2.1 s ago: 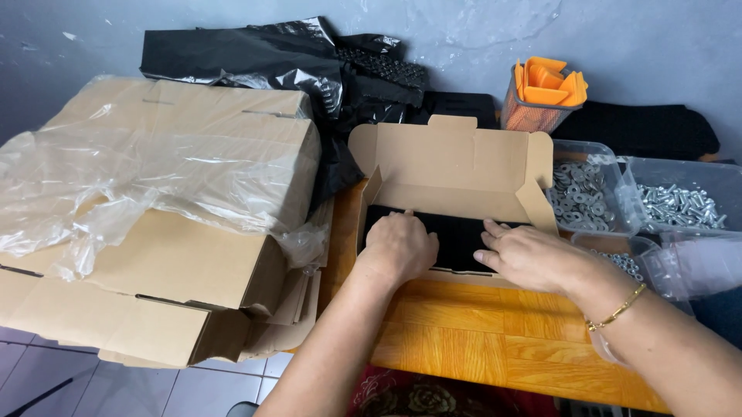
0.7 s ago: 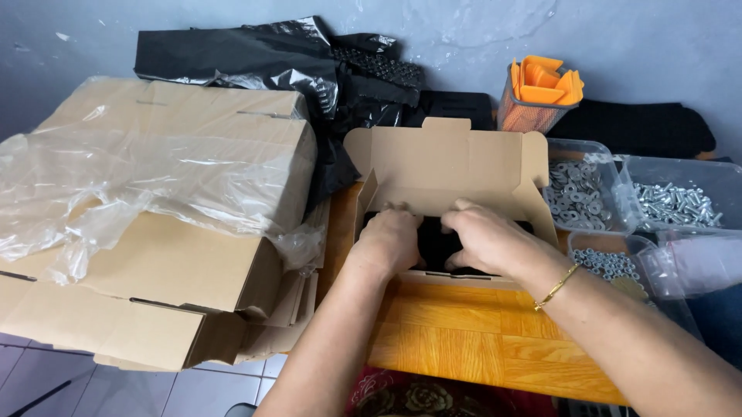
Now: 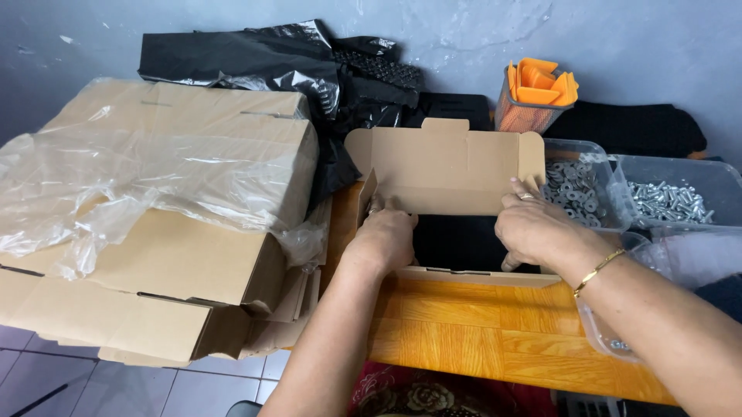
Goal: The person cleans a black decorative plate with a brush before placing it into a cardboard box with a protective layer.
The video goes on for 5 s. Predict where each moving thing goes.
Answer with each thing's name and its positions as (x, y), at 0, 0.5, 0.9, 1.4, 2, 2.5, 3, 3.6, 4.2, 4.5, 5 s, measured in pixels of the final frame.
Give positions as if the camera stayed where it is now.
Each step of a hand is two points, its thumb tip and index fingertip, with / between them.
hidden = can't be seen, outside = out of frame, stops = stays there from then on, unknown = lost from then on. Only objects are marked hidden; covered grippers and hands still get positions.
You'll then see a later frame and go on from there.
wooden paintbrush with orange tip: (643, 300) (643, 300) (643, 300) (643, 300) (648, 307) (653, 313) (549, 223) (562, 218) (536, 211) (555, 192) (566, 227)
left hand: (407, 254)/(413, 236) (466, 255)/(445, 246) (426, 245)/(405, 237) (472, 259)/(449, 241) (473, 253)/(447, 246) (467, 234)/(435, 250) (437, 240)/(427, 232) (430, 251)/(425, 235) (430, 251)/(431, 224) (421, 246)/(432, 232) (430, 251)/(431, 228)
right hand: (506, 262)/(511, 233) (497, 256)/(498, 254) (496, 261)/(506, 252) (466, 244)/(465, 250) (530, 247)/(534, 255) (665, 331)/(660, 331) (571, 252)/(515, 215) (541, 230)/(541, 233) (510, 219)/(511, 229) (546, 203)/(502, 205) (563, 241)/(549, 249)

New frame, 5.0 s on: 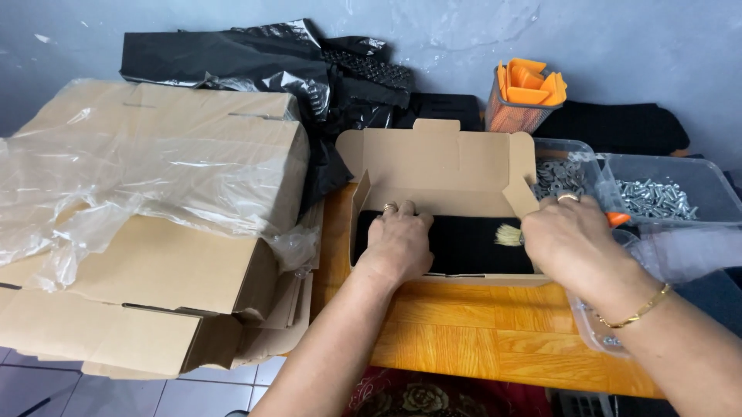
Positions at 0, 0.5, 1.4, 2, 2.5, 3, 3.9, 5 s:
open brown cardboard box: (439, 202) (439, 202) (439, 202) (439, 202) (439, 202) (440, 203) (450, 202) (451, 226)
black protective pad: (444, 243) (444, 243) (444, 243) (444, 243) (444, 243) (444, 243) (446, 238) (447, 263)
wooden paintbrush with orange tip: (561, 227) (566, 229) (486, 228) (575, 234) (569, 244) (631, 293) (635, 304) (635, 304)
left hand: (426, 253)/(426, 229) (431, 259)/(427, 230) (411, 233)/(413, 213) (405, 249)/(413, 217) (413, 243)/(419, 226) (402, 199)/(396, 187) (382, 201)/(369, 192) (381, 223)/(370, 207)
right hand: (557, 241)/(543, 249) (554, 241)/(547, 256) (485, 245)/(453, 237) (572, 244)/(545, 256) (575, 250)/(548, 258) (649, 310)/(629, 278) (510, 301)/(498, 274) (538, 242)/(530, 228)

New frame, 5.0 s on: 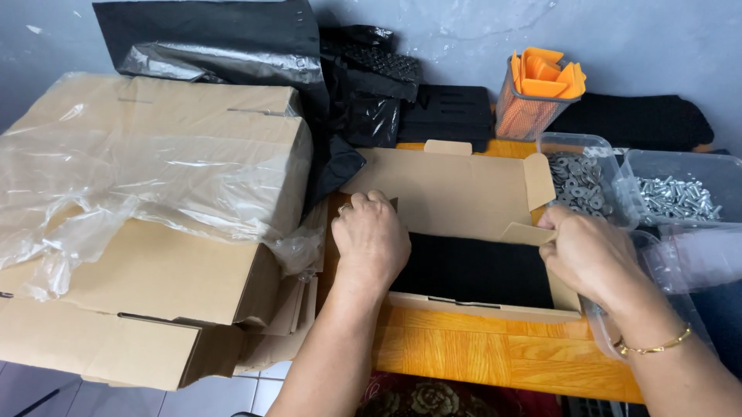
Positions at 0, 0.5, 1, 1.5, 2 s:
left hand: (386, 225)/(375, 209) (396, 223)/(374, 203) (426, 225)/(405, 199) (484, 204)/(470, 208) (497, 201)/(476, 193)
right hand: (551, 247)/(543, 232) (529, 210)/(544, 204) (507, 215)/(506, 208) (628, 176)/(609, 177) (664, 207)/(674, 213)

